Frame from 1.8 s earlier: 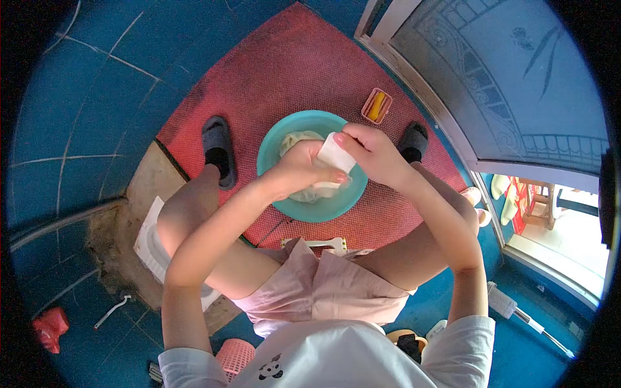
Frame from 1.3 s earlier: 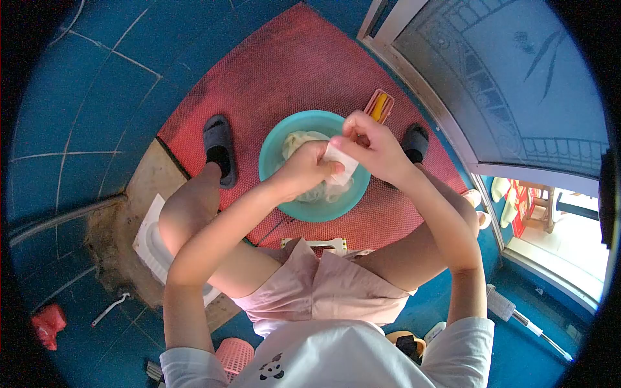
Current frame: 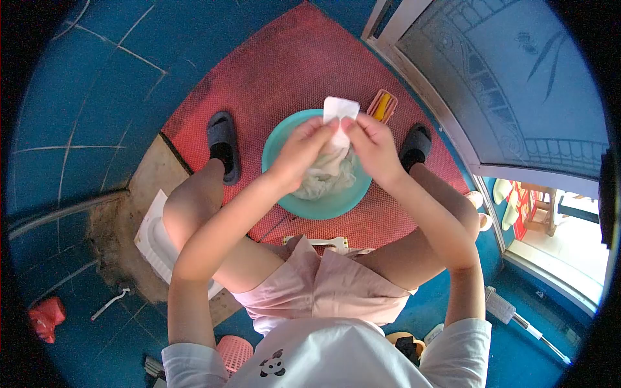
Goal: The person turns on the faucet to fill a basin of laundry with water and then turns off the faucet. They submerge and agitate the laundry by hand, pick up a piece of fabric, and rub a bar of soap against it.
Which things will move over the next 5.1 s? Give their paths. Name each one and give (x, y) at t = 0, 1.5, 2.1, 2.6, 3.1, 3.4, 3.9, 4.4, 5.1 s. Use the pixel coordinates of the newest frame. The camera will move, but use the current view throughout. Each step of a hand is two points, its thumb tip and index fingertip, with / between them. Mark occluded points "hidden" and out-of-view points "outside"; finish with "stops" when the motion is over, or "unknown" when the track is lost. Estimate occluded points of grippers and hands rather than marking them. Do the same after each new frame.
white padded bra: (335, 147) (333, 153) (335, 166) (322, 182) (329, 184) (326, 194) (323, 198) (320, 202) (328, 193)
left hand: (333, 119)/(343, 126) (324, 103)/(341, 120) (330, 119)/(347, 131) (327, 119)/(343, 119) (337, 133)/(348, 127) (335, 142)/(350, 136) (340, 147)/(348, 136) (335, 133)/(341, 111) (337, 155)/(347, 130)
right hand: (341, 125)/(334, 128) (332, 120)/(345, 127) (330, 124)/(343, 134) (318, 135)/(317, 110) (328, 131)/(333, 90) (323, 136)/(327, 87) (309, 147)/(311, 91) (317, 162)/(326, 102) (312, 164)/(305, 105)

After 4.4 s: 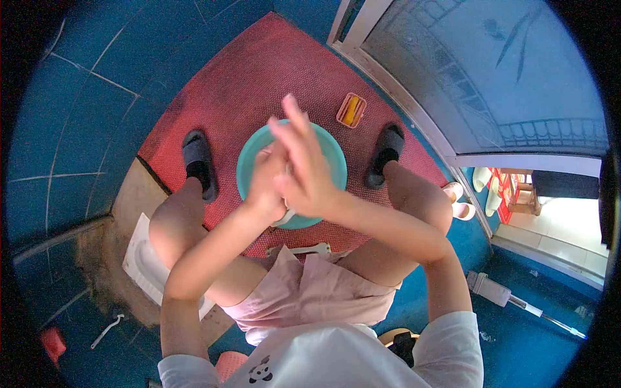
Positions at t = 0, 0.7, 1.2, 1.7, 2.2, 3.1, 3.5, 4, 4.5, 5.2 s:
white padded bra: (286, 211) (294, 202) (299, 196) (274, 201) (287, 162) (305, 158) (306, 163) (307, 162) (304, 161) (300, 163)
left hand: (294, 144)/(301, 122) (299, 165)/(308, 139) (296, 155)/(308, 144) (294, 168)/(300, 146) (266, 114)/(281, 135) (306, 138)/(315, 143) (310, 146)/(317, 145) (302, 140)/(311, 136) (288, 134)/(295, 132) (291, 133)/(298, 132)
right hand: (278, 174)/(281, 116) (272, 176)/(262, 121) (274, 167)/(274, 115) (272, 190)/(262, 140) (305, 136)/(293, 131) (318, 131)/(320, 133) (314, 132)/(317, 130) (315, 133)/(322, 133) (311, 134)/(319, 135) (308, 135)/(309, 135)

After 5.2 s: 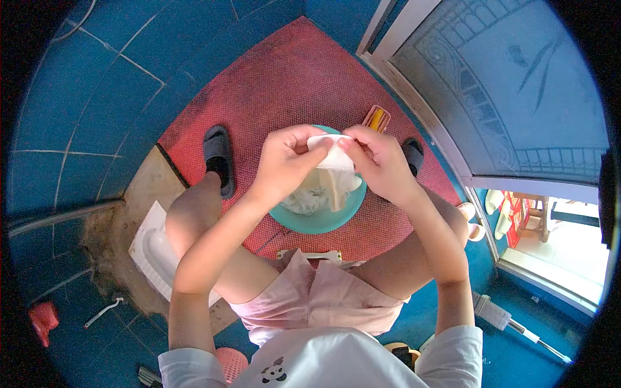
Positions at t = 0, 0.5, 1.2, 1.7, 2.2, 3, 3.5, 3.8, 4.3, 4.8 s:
left hand: (327, 140)/(333, 141) (328, 141)/(333, 139) (326, 137)/(332, 135) (332, 145)/(341, 141) (333, 145)/(338, 143) (323, 146)/(324, 145) (322, 147)/(322, 144) (320, 149)/(321, 146) (322, 151)/(324, 143) (329, 153)/(337, 150)
right hand: (344, 145)/(343, 145) (345, 143)/(346, 142) (349, 137)/(348, 139) (349, 132)/(347, 134) (348, 134)/(347, 137) (344, 144)/(345, 145) (347, 148)/(345, 146) (345, 146)/(342, 145) (340, 151)/(340, 146) (344, 145)/(344, 138)

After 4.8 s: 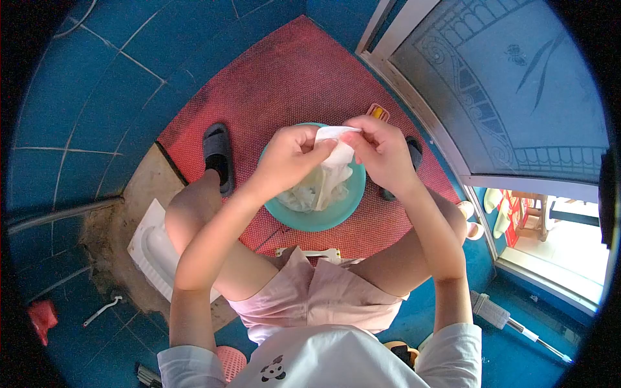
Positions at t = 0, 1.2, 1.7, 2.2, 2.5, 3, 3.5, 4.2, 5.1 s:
white padded bra: (328, 172) (315, 164) (323, 173) (316, 173) (312, 178) (312, 192) (324, 178) (333, 163) (378, 145)
left hand: (329, 148)/(337, 145) (314, 121)/(331, 136) (318, 127)/(331, 146) (322, 130)/(338, 140) (320, 131)/(335, 142) (325, 143)/(340, 149) (327, 135)/(342, 145) (336, 145)/(342, 140) (333, 176)/(334, 169)
right hand: (344, 139)/(344, 133) (335, 151)/(337, 144) (324, 156)/(326, 149) (330, 150)/(329, 145) (320, 169)/(326, 161) (323, 168)/(328, 162) (337, 146)/(344, 138) (347, 131)/(334, 127) (430, 99)/(418, 93)

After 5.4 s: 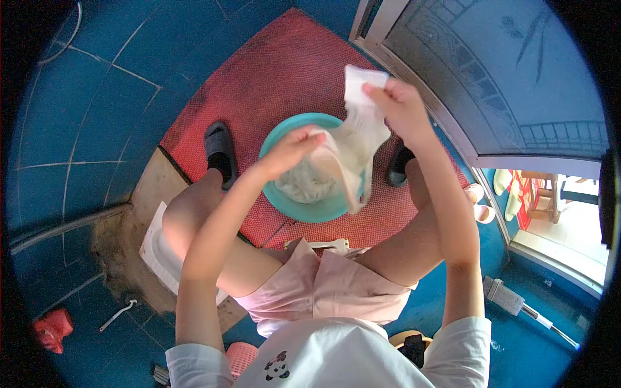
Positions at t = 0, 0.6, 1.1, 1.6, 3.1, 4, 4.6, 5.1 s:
white padded bra: (347, 150) (308, 148) (314, 144) (312, 149) (314, 163) stops
left hand: (324, 138)/(331, 139) (288, 105)/(293, 112) (283, 117)/(297, 118) (302, 130)/(304, 123) (307, 125)/(313, 123) (308, 136)/(310, 134) (308, 143)/(309, 140) (303, 154)/(301, 147)
right hand: (367, 89)/(364, 92) (326, 153)/(329, 140) (355, 139)/(357, 146) (349, 139)/(343, 143) (330, 141)/(330, 126) (324, 158)/(314, 153) (324, 161)/(327, 144) (334, 147)/(330, 152)

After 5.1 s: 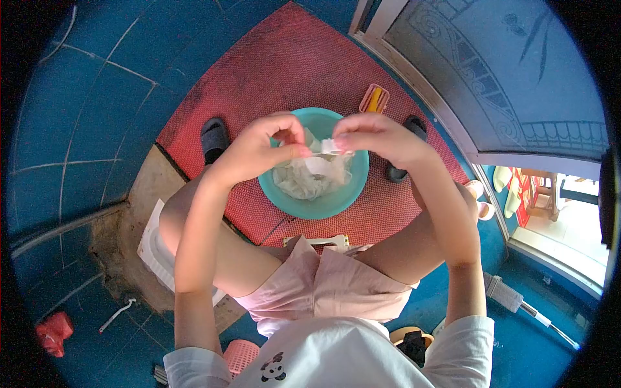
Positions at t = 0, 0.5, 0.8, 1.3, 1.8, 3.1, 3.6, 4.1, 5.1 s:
left hand: (304, 153)/(302, 145) (334, 164)/(326, 150) (324, 160)/(322, 146) (319, 161)/(318, 143) (318, 152)/(315, 135) (324, 164)/(322, 152) (327, 163)/(323, 156) (327, 160)/(321, 149) (325, 155)/(322, 149)
right hand: (337, 146)/(332, 150) (336, 152)/(333, 154) (333, 149)/(329, 154) (331, 148)/(324, 152) (337, 134)/(332, 141) (339, 134)/(335, 147) (338, 139)/(339, 151) (334, 142)/(341, 160) (332, 134)/(342, 153)

